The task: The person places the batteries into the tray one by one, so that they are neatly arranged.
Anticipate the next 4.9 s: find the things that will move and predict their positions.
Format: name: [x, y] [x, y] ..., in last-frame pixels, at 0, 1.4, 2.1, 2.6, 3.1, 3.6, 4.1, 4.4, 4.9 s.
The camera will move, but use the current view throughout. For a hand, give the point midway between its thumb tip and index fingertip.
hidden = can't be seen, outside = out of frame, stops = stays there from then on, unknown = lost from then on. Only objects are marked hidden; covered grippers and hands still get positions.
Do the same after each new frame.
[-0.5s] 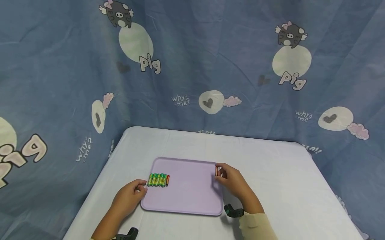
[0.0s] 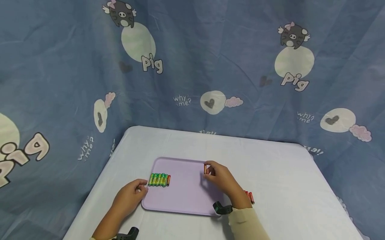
red and black battery: [205, 169] [174, 177] [171, 180] stops
right hand: [198, 169] [167, 177] [164, 181] [163, 182] [163, 181] [167, 180] [182, 179] [194, 179] [212, 179]

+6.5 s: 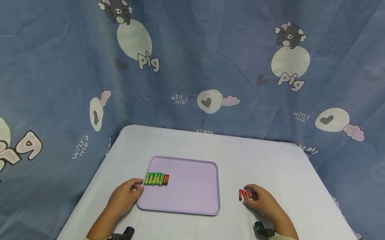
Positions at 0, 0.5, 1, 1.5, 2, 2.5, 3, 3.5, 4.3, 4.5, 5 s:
red and black battery: [248, 195] [248, 196] [248, 193] [249, 186] [230, 177] [207, 175] [186, 174] [172, 178] stops
right hand: [237, 194] [239, 196] [240, 192] [240, 186] [222, 177] [200, 176] [179, 174] [166, 179] stops

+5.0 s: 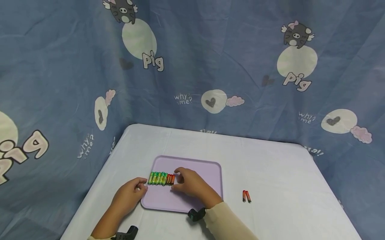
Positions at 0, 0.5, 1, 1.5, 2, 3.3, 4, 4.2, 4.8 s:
red and black battery: [248, 197] [248, 197] [248, 197] [248, 197] [248, 197] [247, 191] [218, 174] [209, 173] [190, 171]
right hand: [168, 179] [188, 177] [212, 180] [239, 184] [239, 193] [238, 191] [210, 176] [201, 176] [182, 173]

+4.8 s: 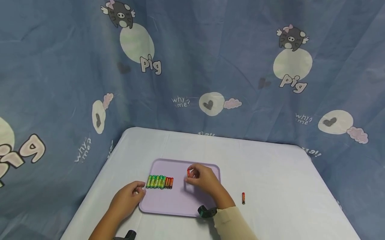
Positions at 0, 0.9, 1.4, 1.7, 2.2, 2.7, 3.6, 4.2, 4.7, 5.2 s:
red and black battery: [188, 173] [175, 182] stops
right hand: [181, 175] [168, 185] [166, 185] [165, 184] [166, 182] [170, 182] [202, 185] [225, 186] [230, 192] [237, 200]

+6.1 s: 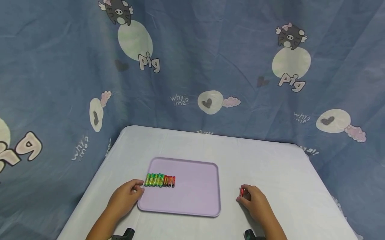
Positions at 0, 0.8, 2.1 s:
red and black battery: [241, 192] [223, 176] [181, 174]
right hand: [233, 192] [214, 176] [173, 177]

